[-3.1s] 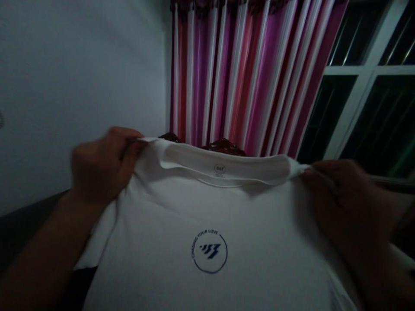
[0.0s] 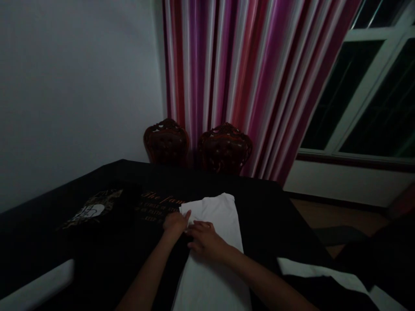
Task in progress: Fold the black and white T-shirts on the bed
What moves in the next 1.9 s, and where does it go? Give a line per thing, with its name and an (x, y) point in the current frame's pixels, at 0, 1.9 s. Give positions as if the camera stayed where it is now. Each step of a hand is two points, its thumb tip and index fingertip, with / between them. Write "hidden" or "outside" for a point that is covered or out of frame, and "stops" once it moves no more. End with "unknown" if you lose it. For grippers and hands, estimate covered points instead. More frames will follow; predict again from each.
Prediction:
white T-shirt with round logo: (213, 263) outside
left hand: (189, 214)/(180, 219) outside/(180, 283)
right hand: (189, 248)/(186, 234) outside

